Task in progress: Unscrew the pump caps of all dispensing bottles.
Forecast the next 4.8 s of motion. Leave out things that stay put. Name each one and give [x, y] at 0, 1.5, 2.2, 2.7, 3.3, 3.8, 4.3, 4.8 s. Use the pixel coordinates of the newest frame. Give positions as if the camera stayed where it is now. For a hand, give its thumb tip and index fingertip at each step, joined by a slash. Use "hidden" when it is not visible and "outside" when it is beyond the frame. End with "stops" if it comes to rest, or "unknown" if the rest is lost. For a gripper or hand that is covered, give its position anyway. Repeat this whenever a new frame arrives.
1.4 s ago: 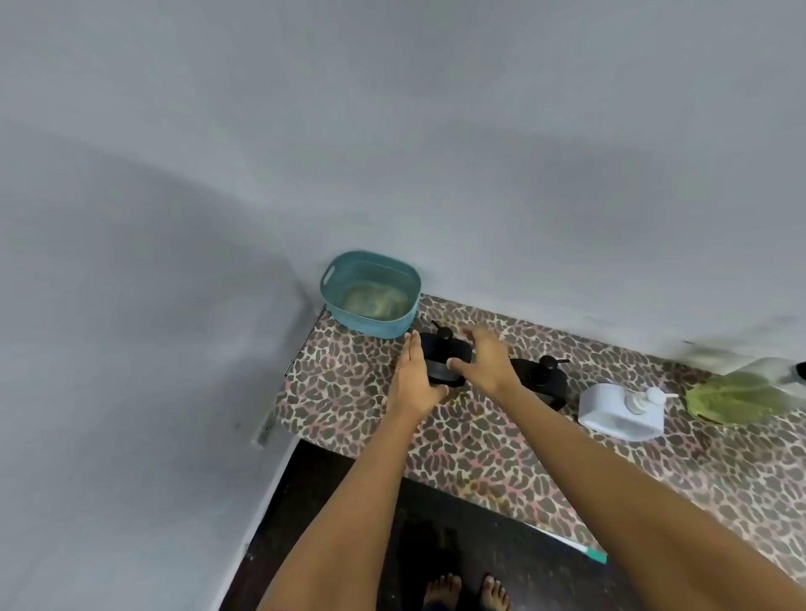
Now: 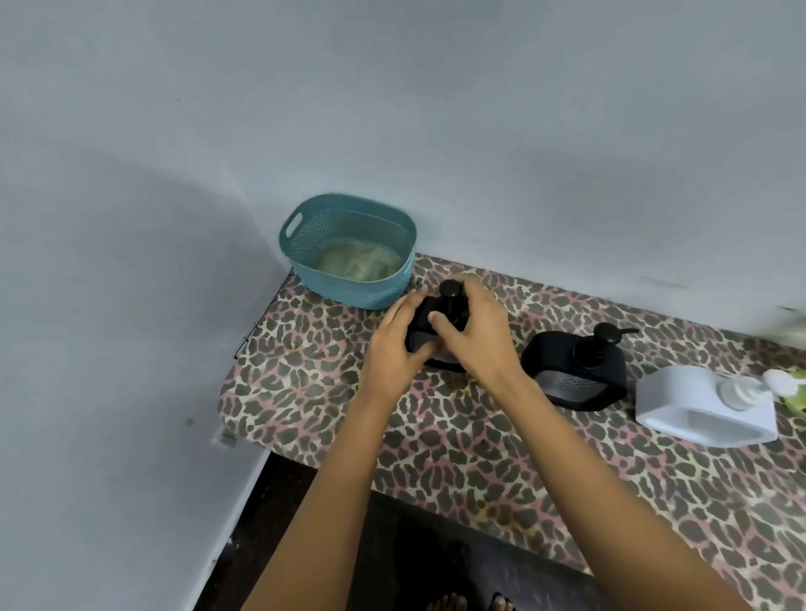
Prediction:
short black pump cap: [451, 296] [440, 390] [439, 407] [431, 406] stops
short black pump cap: [601, 341] [601, 341] [601, 341] [604, 343] [602, 342] [635, 349] [720, 469] [618, 488]
left hand: [434, 338]/[422, 291] [374, 408]/[349, 383] [417, 403]/[394, 373] [577, 385]/[542, 324] [561, 370]/[551, 325] [559, 371]/[551, 326] [526, 379]/[525, 343] [550, 412]/[545, 384]
right hand: [433, 313]/[443, 286] [435, 403]/[457, 398] [470, 404]/[488, 403] [571, 345]/[635, 328] [576, 355]/[612, 326] [610, 337]/[640, 307] [711, 436]/[715, 436] [607, 453]/[646, 479]

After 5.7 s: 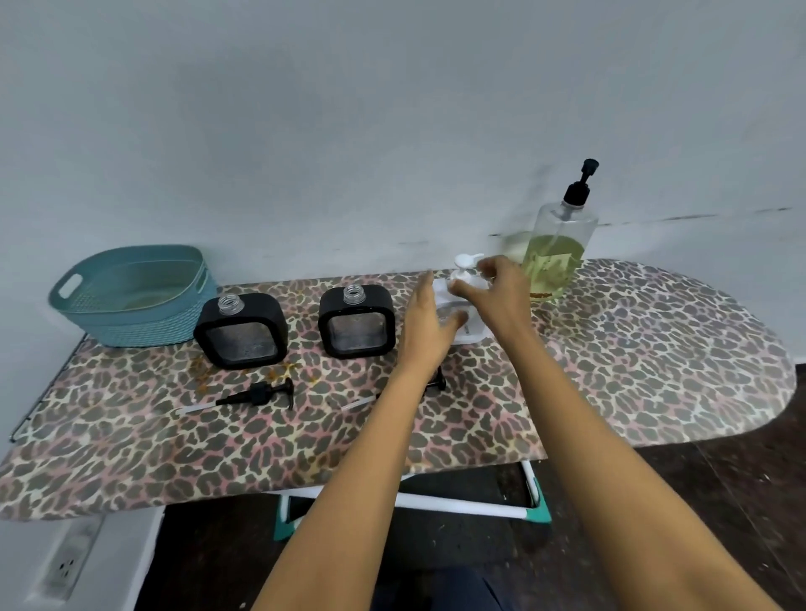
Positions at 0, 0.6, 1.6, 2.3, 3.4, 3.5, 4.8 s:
white pump cap: [465, 270] [462, 269] [552, 307] [529, 369] stops
black pump cap with long tube: [577, 193] [577, 193] [577, 193] [577, 193] [596, 215] [601, 218] [605, 215]
large clear bottle of yellow liquid: [555, 253] [555, 253] [555, 253] [555, 253] [561, 284] [564, 291] [559, 293]
left hand: [464, 310]/[428, 269] [459, 303]/[448, 276] [449, 306]/[442, 274] [527, 280]/[515, 247] [583, 274]/[554, 242] [581, 281]/[556, 255] [576, 285]/[555, 261]
right hand: [448, 283]/[476, 268] [445, 284]/[464, 262] [559, 290]/[573, 303] [576, 285]/[599, 287] [567, 226]/[581, 228] [571, 230]/[589, 236] [570, 229]/[583, 212]

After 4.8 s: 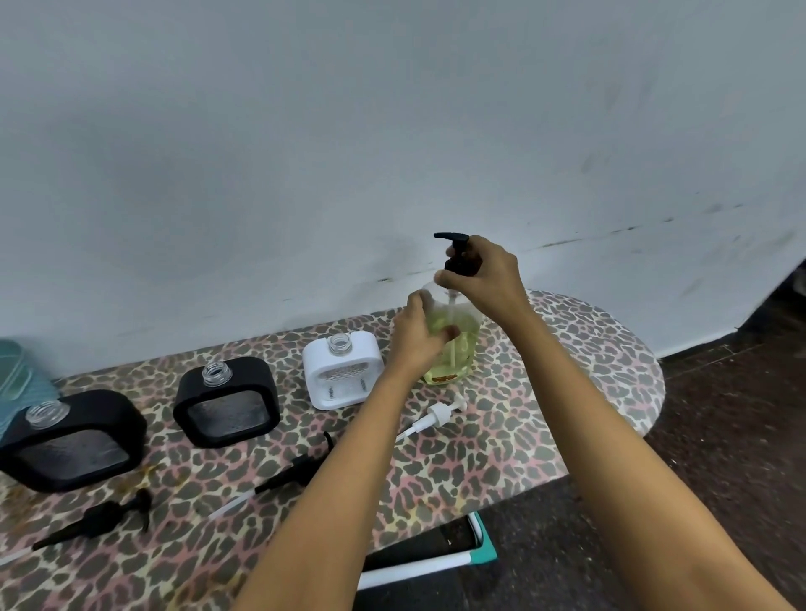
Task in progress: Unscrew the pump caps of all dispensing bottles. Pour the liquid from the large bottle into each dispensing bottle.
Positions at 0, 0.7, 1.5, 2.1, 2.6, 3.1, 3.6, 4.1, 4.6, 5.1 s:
black pump cap with long tube: [461, 262] [516, 166] [573, 309] [535, 365] [493, 393] stops
large clear bottle of yellow liquid: [451, 333] [452, 330] [451, 330] [451, 329] [454, 301] [442, 318] [435, 341] [426, 345] [424, 338] [424, 332]
left hand: [458, 327]/[435, 305] [458, 329]/[434, 304] [457, 329]/[432, 303] [457, 328]/[430, 300] [459, 301]/[426, 265] [442, 310]/[418, 266] [360, 373]/[319, 321] [343, 374]/[327, 341] stops
right hand: [438, 275]/[448, 257] [515, 167]/[519, 133] [580, 300]/[592, 292] [536, 347]/[539, 354] [453, 345]/[463, 283] [419, 336]/[438, 290] [404, 360]/[423, 309] [395, 369]/[408, 314] [406, 364]/[407, 307] [406, 361]/[403, 303]

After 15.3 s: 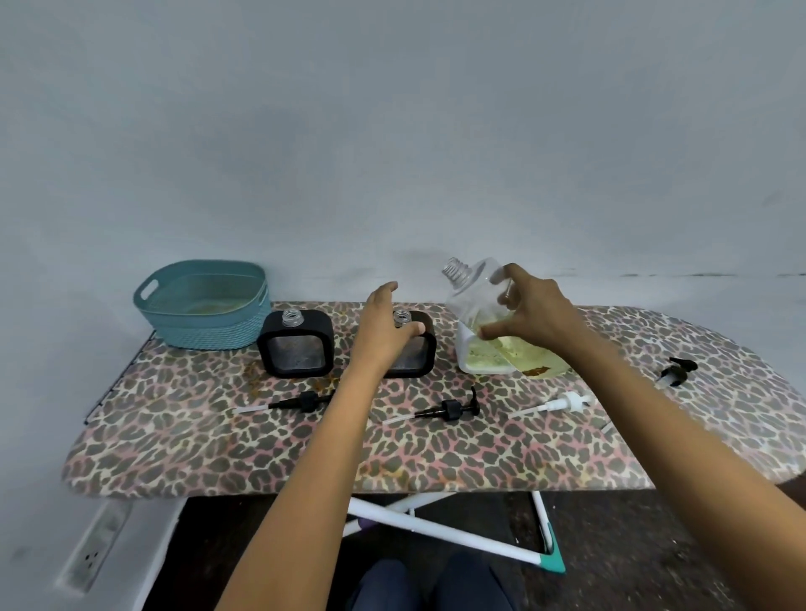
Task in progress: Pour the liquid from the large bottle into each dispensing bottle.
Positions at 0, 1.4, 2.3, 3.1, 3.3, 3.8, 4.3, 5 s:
large clear bottle of yellow liquid: [506, 321] [482, 331] [480, 325] [478, 318] stops
left hand: [424, 321]/[396, 280] [405, 327]/[389, 305] stops
right hand: [476, 336]/[491, 285] [462, 352]/[467, 301] [459, 345]/[461, 294] [457, 340]/[456, 287] stops

